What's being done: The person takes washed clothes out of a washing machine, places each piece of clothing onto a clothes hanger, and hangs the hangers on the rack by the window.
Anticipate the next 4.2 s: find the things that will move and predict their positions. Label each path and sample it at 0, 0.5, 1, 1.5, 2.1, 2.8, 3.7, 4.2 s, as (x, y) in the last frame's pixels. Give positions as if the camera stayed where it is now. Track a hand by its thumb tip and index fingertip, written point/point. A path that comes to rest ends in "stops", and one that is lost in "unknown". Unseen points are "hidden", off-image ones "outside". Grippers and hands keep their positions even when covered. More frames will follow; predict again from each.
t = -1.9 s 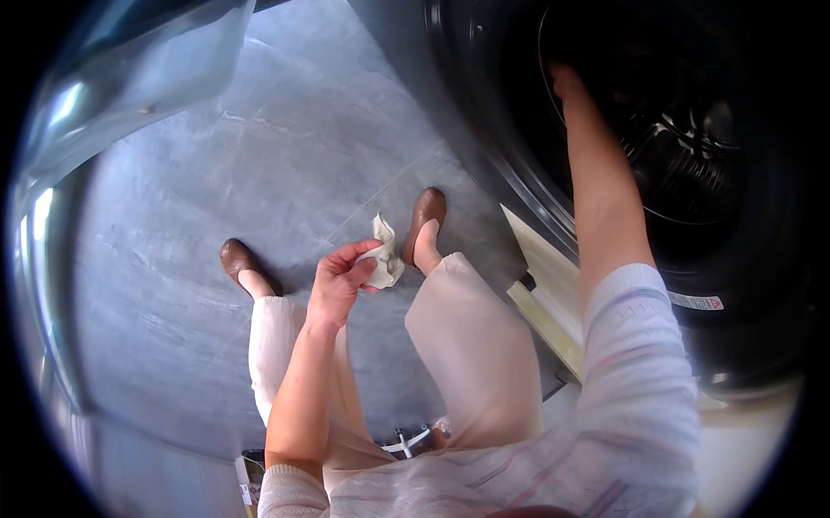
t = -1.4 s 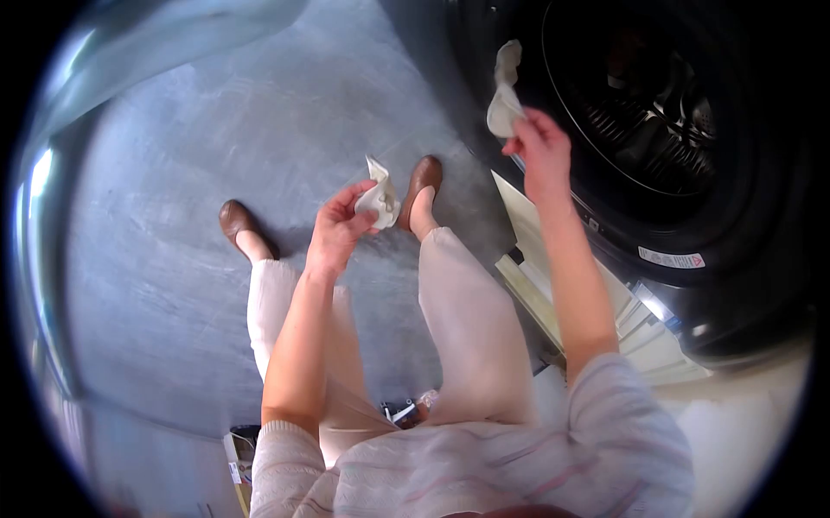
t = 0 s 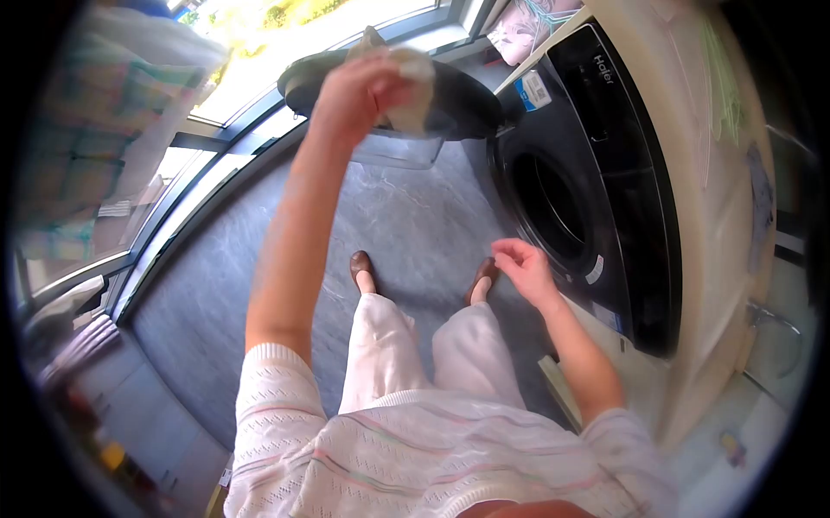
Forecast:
black garment: hidden hidden hidden hidden hidden hidden (536, 246) (511, 298)
left hand: (392, 63)/(396, 52) (404, 169)/(415, 153) (454, 283)/(459, 278) (454, 272)/(458, 269) (456, 269)/(459, 266) (455, 269)/(459, 267) (425, 273)/(431, 263) (443, 265)/(439, 252)
right hand: (499, 256)/(495, 247) (528, 241)/(527, 237) (589, 189)/(593, 183) (560, 186)/(562, 188) (576, 188)/(584, 177) (587, 198)/(589, 199) (590, 271)/(581, 273) (610, 333)/(588, 315)

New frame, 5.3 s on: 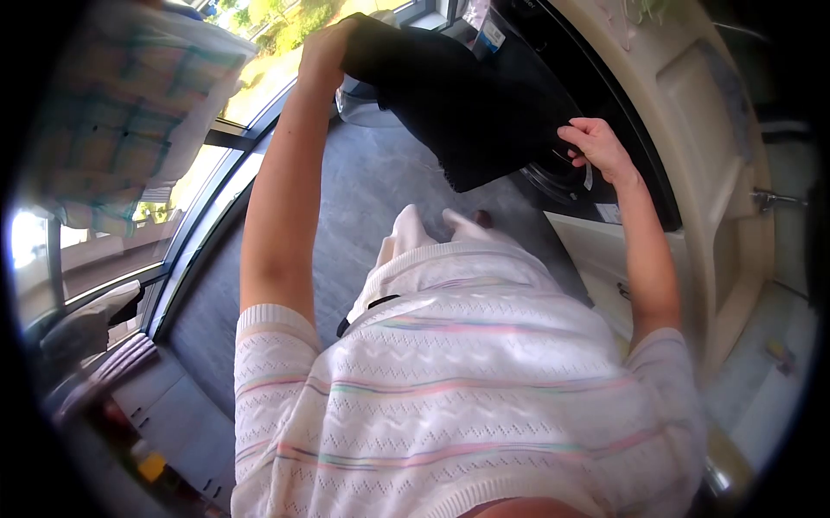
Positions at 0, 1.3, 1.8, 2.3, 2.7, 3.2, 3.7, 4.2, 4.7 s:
black garment: (467, 104) (500, 88) (492, 90) (485, 86) (403, 64) (405, 40) (468, 80) (445, 86) (442, 109)
left hand: (363, 30)/(361, 27) (417, 127)/(404, 90) (404, 155)/(415, 142) (434, 103)/(436, 101) outside (246, 16)/(261, 7) (321, 38)/(323, 33) (312, 52)/(320, 52) (317, 109)/(323, 108)
right hand: (563, 131)/(569, 143) (609, 27)/(598, 19) (500, 13)/(482, 13) (522, 16)/(507, 11) (555, 63)/(550, 57) (579, 68)/(550, 46) (604, 72)/(598, 63) (583, 96)/(584, 95) (582, 85)/(574, 78)

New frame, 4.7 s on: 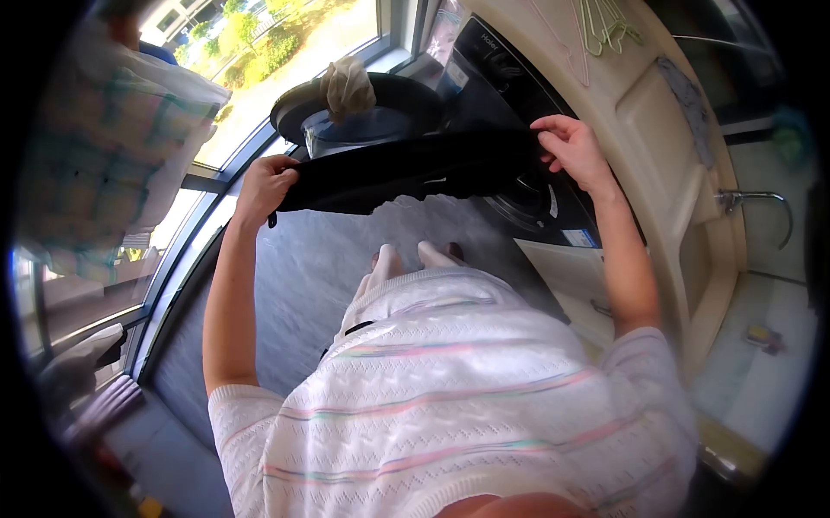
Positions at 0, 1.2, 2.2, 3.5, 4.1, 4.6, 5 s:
black garment: (412, 170) (408, 185) (478, 252) (405, 140) (374, 155) (391, 191) (393, 177)
light green clothes hanger: (604, 23) (604, 23) outside (500, 65) (454, 112) (455, 130) (460, 135)
left hand: (295, 170)/(300, 168) (305, 186)/(324, 166) (460, 299)/(461, 288) (237, 88)/(243, 77) (278, 143)/(280, 130) (291, 177)/(295, 147) (299, 187)/(302, 166)
right hand: (544, 135)/(536, 128) (539, 162)/(538, 157) (644, 41)/(639, 41) (554, 51)/(538, 81) (455, 98)/(476, 114) (482, 97)/(510, 122) (487, 104)/(510, 128)

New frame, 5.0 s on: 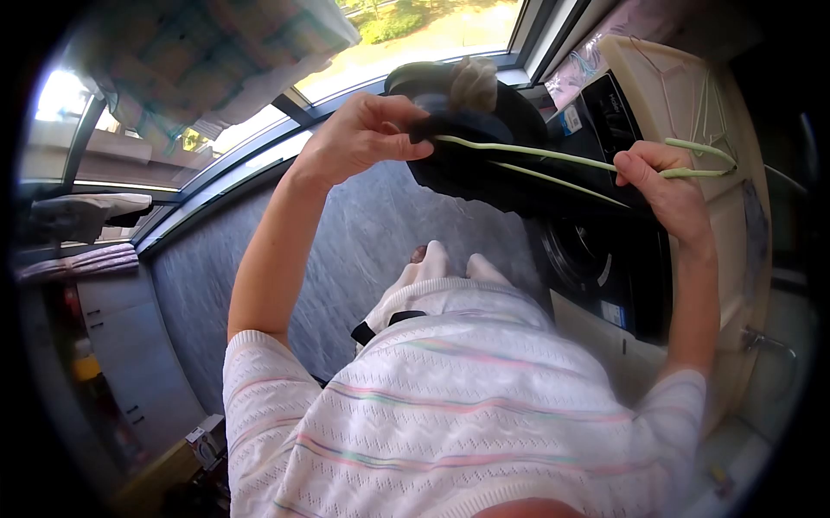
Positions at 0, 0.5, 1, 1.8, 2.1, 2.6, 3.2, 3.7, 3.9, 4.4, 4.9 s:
black garment: (519, 179) (554, 187) (538, 184) (531, 175) (553, 181) (540, 198) (539, 180) (573, 156) (536, 155) (547, 174) (542, 163)
light green clothes hanger: (590, 171) (636, 158) (627, 131) (595, 101) (589, 92) (584, 100) (612, 104) (618, 70) (558, 59) (611, 92) (611, 99)
left hand: (429, 145)/(437, 130) (436, 132)/(432, 113) (406, 108)/(395, 89) (353, 99)/(346, 78) (335, 93)/(329, 74) (342, 101)/(333, 86) (347, 110)/(331, 91) (323, 84)/(313, 62) (332, 81)/(321, 59) (329, 103)/(314, 83) (372, 92)/(361, 78)
right hand: (620, 156)/(625, 186) (672, 173)/(651, 145) (660, 188)/(649, 186) (665, 187)/(644, 195) (675, 190)/(663, 200) (644, 192)/(628, 194) (665, 199)/(658, 182) (694, 211)/(698, 197) (704, 194)/(705, 178) (683, 174)/(673, 179) (710, 187)/(703, 163)

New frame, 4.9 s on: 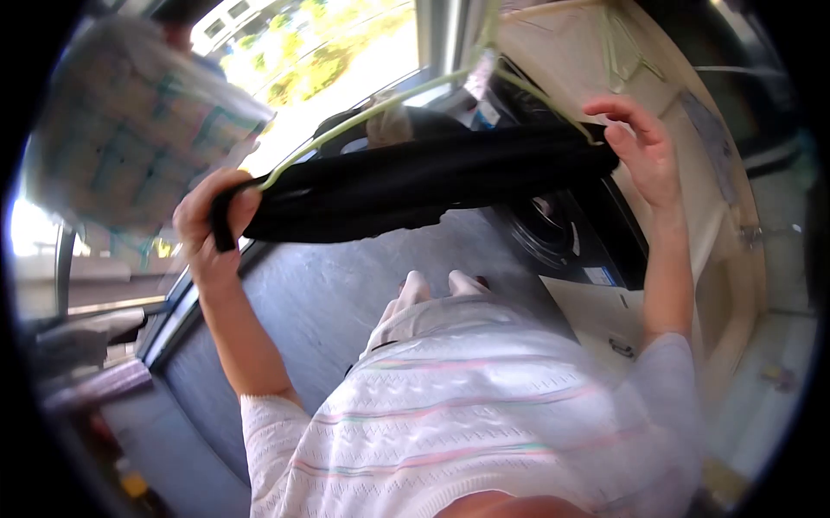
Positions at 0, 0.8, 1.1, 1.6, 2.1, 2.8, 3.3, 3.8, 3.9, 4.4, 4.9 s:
black garment: (421, 184) (350, 288) (374, 277) (374, 274) (380, 288) (383, 284) (381, 283) (382, 281) (384, 280) (384, 292) (390, 274)
light green clothes hanger: (467, 93) (451, 302) (475, 295) (467, 296) (471, 306) (471, 310) (462, 309) (464, 305) (468, 304) (457, 303) (481, 300)
left hand: (258, 189)/(249, 179) (333, 250)/(342, 222) (329, 230)/(331, 215) (330, 243)/(325, 224) (341, 242)/(342, 216) (334, 239)/(338, 233) (330, 255)/(340, 237) (334, 253)/(334, 215) (344, 247)/(338, 212) (350, 269)/(341, 260) (336, 226)/(341, 209)
right hand: (608, 123)/(594, 103) (360, 236)/(349, 242) (376, 260)/(358, 246) (364, 227)/(358, 208) (362, 224)/(356, 225) (372, 221)/(363, 225) (371, 215)/(360, 218) (375, 210)/(365, 213) (376, 209)/(365, 210) (370, 232)/(364, 210) (365, 227)/(363, 224)

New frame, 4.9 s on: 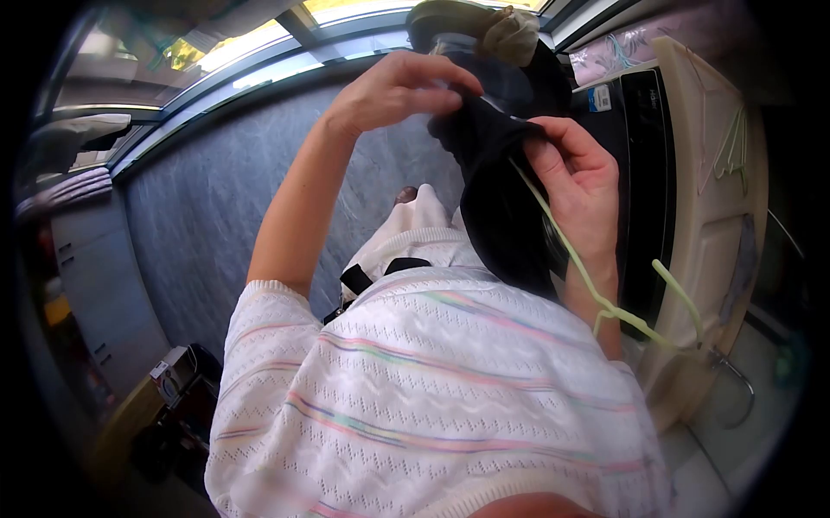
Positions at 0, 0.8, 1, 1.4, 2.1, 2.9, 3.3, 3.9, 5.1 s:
black garment: (503, 201) (503, 193) (496, 181) (490, 180) (488, 177) (498, 194) (528, 205) (544, 177) (572, 148)
light green clothes hanger: (591, 290) (591, 279) (593, 281) (592, 276) (591, 287) (594, 285) (627, 220) (641, 177) (656, 97)
left hand: (458, 108)/(472, 93) (458, 91)/(465, 83) (442, 81)/(446, 78) (453, 101)/(468, 86) (443, 95)/(448, 84) (425, 99)/(428, 87) (424, 96)/(438, 66) (447, 48)/(457, 29) outside
right hand: (530, 138)/(523, 131) (527, 134)/(521, 123) (525, 135)/(519, 120) (522, 141)/(514, 128) (630, 313)/(596, 279) (611, 341)/(605, 311) (677, 239)/(653, 231) (687, 174)/(658, 180) (657, 204)/(664, 165)

